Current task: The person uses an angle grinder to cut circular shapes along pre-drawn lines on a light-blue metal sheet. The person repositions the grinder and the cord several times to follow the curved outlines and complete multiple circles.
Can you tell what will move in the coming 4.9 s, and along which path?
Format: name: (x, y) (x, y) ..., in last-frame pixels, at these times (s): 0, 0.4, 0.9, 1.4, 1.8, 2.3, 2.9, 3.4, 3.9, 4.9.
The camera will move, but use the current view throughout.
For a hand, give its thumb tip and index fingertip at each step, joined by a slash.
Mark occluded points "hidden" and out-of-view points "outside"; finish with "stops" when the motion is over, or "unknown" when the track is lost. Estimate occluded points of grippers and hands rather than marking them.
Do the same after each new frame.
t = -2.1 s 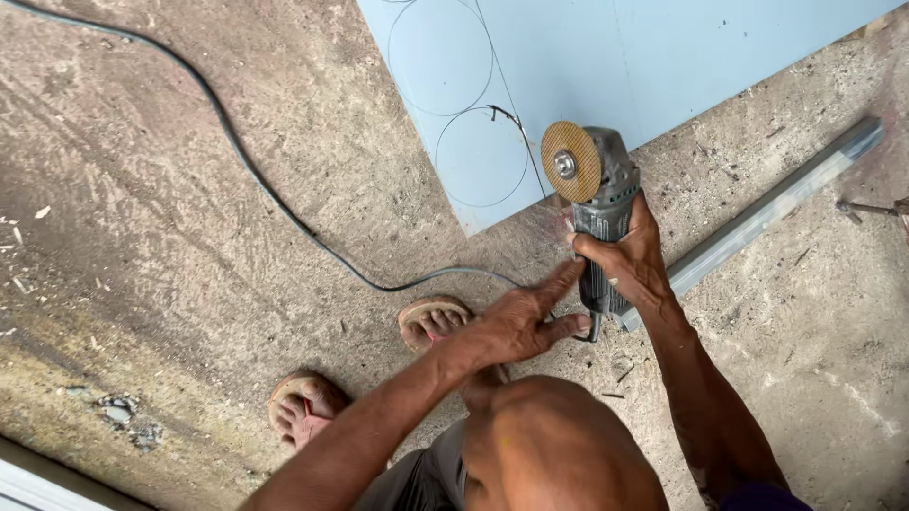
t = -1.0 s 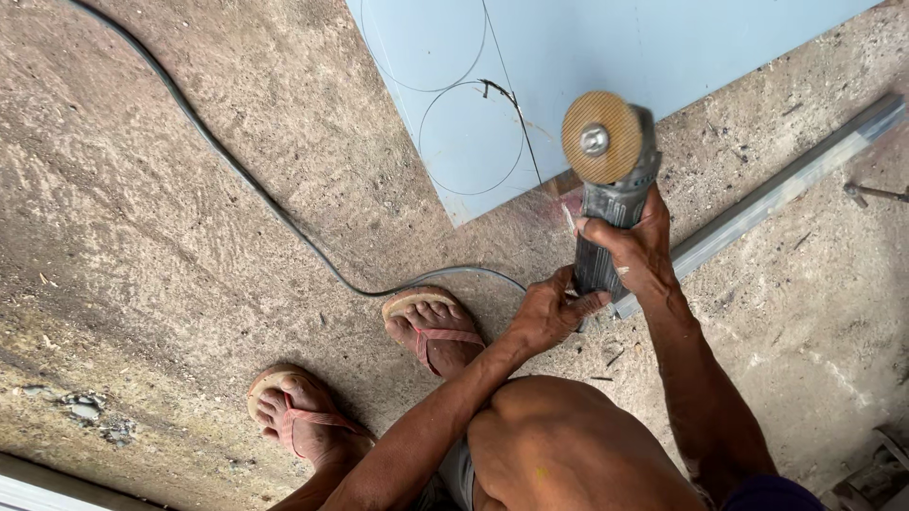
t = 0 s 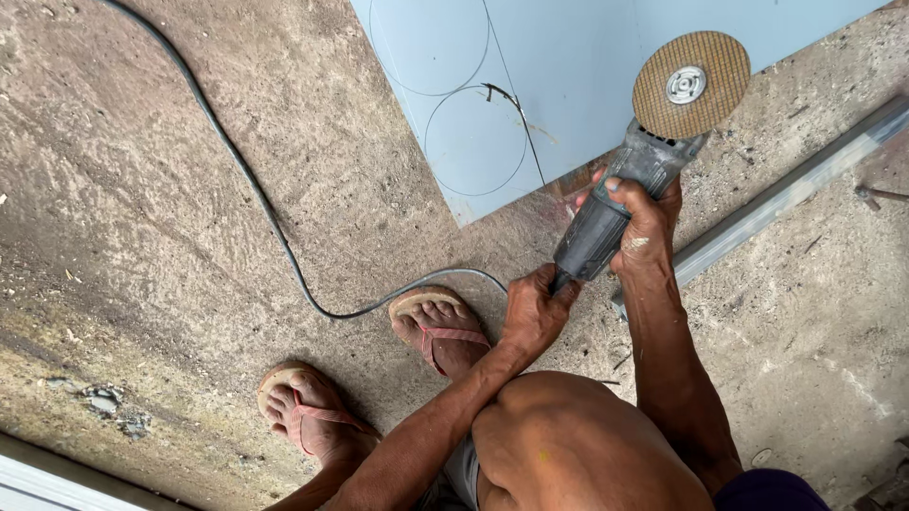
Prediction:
angle grinder: (642, 165) (632, 165) (620, 175) (586, 185) (581, 188) (578, 181) (577, 179) (574, 176) (576, 171) (574, 162)
left hand: (574, 286)/(565, 288) (561, 280)/(543, 268) (609, 308)/(570, 238) (613, 297)/(572, 234) (610, 292)/(571, 234) (617, 283)/(571, 226) (618, 285)/(572, 225) (618, 282)/(573, 225) (620, 277)/(573, 220) (621, 271)/(576, 211)
right hand: (612, 187)/(623, 156) (602, 188)/(614, 155) (590, 203)/(615, 144) (567, 215)/(588, 164) (562, 216)/(586, 169) (555, 206)/(581, 153) (551, 205)/(582, 154) (549, 201)/(569, 151) (549, 195)/(572, 151) (547, 186)/(565, 129)

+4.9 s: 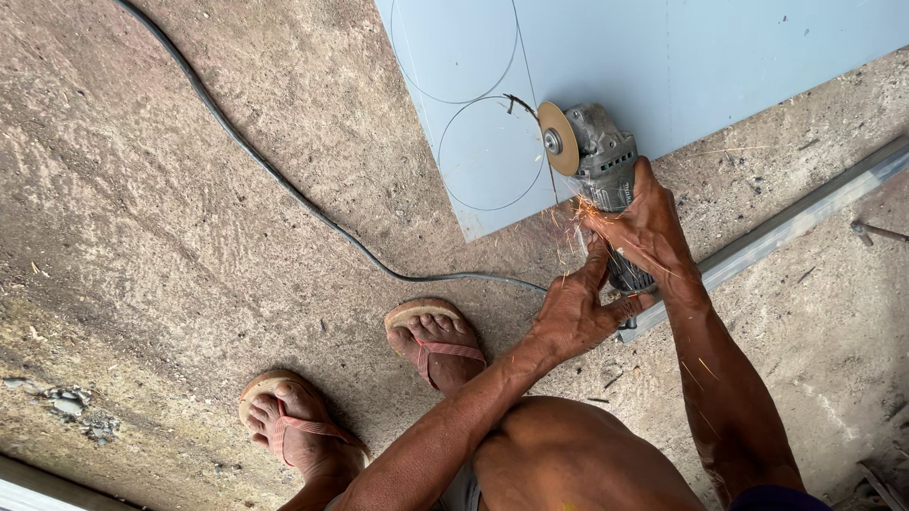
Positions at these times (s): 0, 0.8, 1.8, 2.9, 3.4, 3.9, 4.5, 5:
angle grinder: (606, 185) (607, 184) (607, 180) (603, 172) (603, 169) (604, 166) (604, 160) (601, 157)
left hand: (648, 303)/(600, 233) (649, 302)/(597, 229) (648, 299)/(598, 230) (647, 297)/(601, 228) (647, 291)/(595, 215) (647, 290)/(596, 218) (647, 285)/(600, 209) (648, 288)/(604, 214)
right hand: (578, 209)/(600, 149) (612, 216)/(603, 143) (571, 209)/(614, 149) (585, 196)/(598, 144) (567, 200)/(612, 144) (588, 183)/(596, 131) (606, 190)/(600, 125) (617, 190)/(603, 114)

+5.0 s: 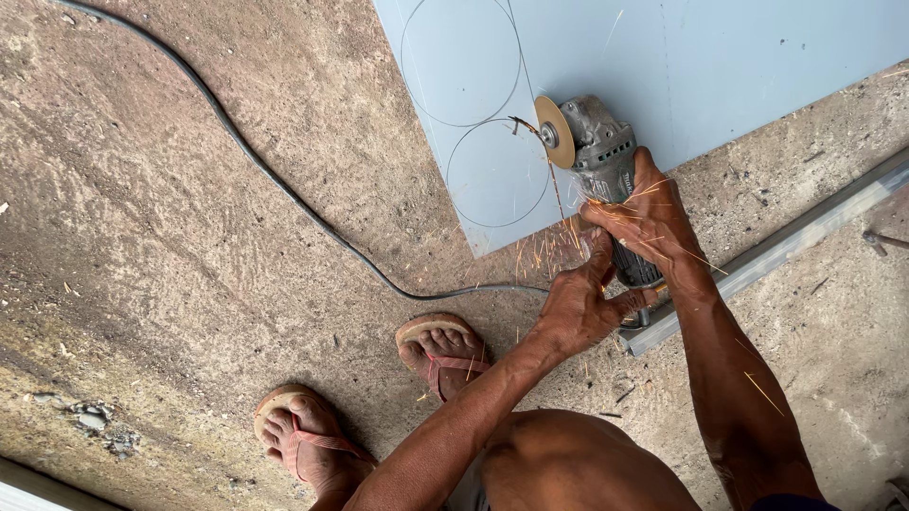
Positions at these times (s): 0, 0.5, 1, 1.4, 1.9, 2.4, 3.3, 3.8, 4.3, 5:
angle grinder: (605, 177) (605, 176) (606, 173) (607, 172) (605, 167) (603, 166) (601, 162) (601, 160) stops
left hand: (655, 304)/(609, 231) (652, 301)/(604, 228) (656, 298)/(598, 233) (653, 296)/(602, 230) (651, 291)/(599, 225) (651, 291)/(596, 225) (651, 288)/(597, 219) (650, 288)/(597, 220) stops
right hand: (620, 211)/(605, 138) (571, 195)/(594, 155) (601, 202)/(598, 150) (620, 208)/(606, 157) (610, 200)/(601, 147) (608, 198)/(598, 144) (598, 194)/(594, 144) (577, 188)/(606, 135) (572, 185)/(601, 145) (568, 183)/(604, 145)

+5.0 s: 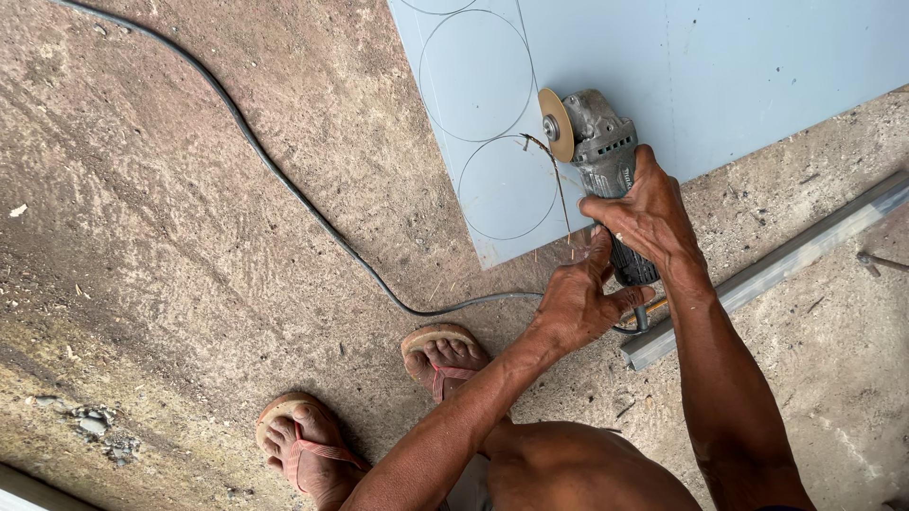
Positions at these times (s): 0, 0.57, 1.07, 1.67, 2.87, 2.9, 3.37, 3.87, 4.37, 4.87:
angle grinder: (606, 173) (611, 154) (611, 160) (611, 161) (604, 154) (603, 155) (601, 155) (598, 151) stops
left hand: (652, 299)/(599, 233) (660, 298)/(601, 223) (656, 302)/(604, 229) (662, 303)/(605, 232) (652, 296)/(601, 240) (651, 297)/(602, 245) (639, 298)/(602, 252) (636, 297)/(607, 248) (652, 293)/(594, 216) (651, 298)/(595, 223)
right hand: (579, 201)/(614, 165) (624, 202)/(607, 124) (627, 211)/(615, 141) (605, 192)/(608, 146) (614, 188)/(602, 124) (621, 195)/(603, 124) (586, 181)/(596, 128) (567, 176)/(603, 125) (582, 179)/(606, 121) (583, 174)/(593, 124)

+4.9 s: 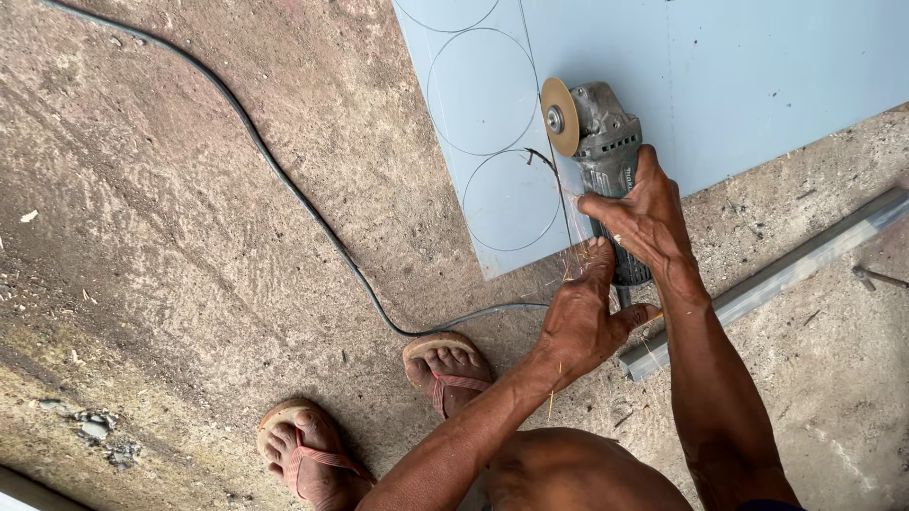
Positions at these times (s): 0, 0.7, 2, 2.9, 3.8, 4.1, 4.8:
left hand: (654, 316)/(600, 241) (631, 320)/(603, 277) (630, 330)/(606, 318) (655, 313)/(600, 236) (637, 322)/(601, 282) (627, 311)/(607, 307) (629, 315)/(603, 284)
right hand: (592, 198)/(601, 147) (672, 159)/(623, 121) (618, 225)/(588, 146) (607, 197)/(597, 146) (569, 192)/(611, 154) (616, 193)/(599, 134) (578, 193)/(587, 131)

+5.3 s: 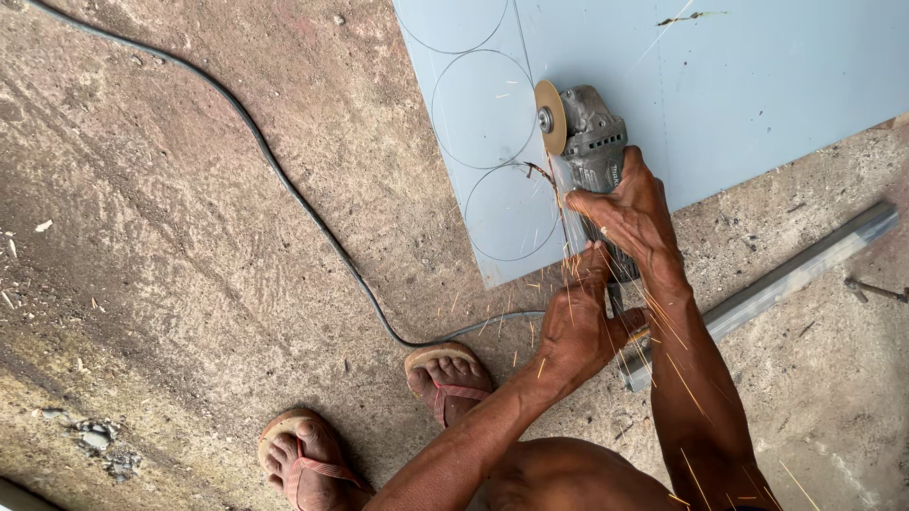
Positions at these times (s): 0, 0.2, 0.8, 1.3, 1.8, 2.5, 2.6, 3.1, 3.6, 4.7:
angle grinder: (595, 170) (594, 169) (593, 167) (594, 167) (595, 162) (596, 160) (597, 162) (699, 248) (716, 319) (653, 309)
gray power cord: (330, 240) (330, 240) (330, 240) (330, 240) (330, 240) (330, 240) (330, 240) (353, 258) (383, 345) (253, 363)
left hand: (646, 318)/(606, 256) (645, 317)/(602, 257) (647, 318)/(587, 239) (646, 313)/(590, 237) (645, 311)/(592, 233) (648, 312)/(591, 236) (652, 318)/(597, 240) (517, 355)/(507, 325) (436, 378)/(444, 353) (239, 390)/(243, 366)
right hand: (584, 198)/(588, 147) (580, 194)/(587, 143) (564, 184)/(587, 137) (557, 188)/(595, 143) (561, 182)/(593, 140) (589, 184)/(590, 133) (583, 195)/(590, 140) (658, 266)/(681, 216) (691, 332)/(692, 308) (625, 331)/(628, 303)

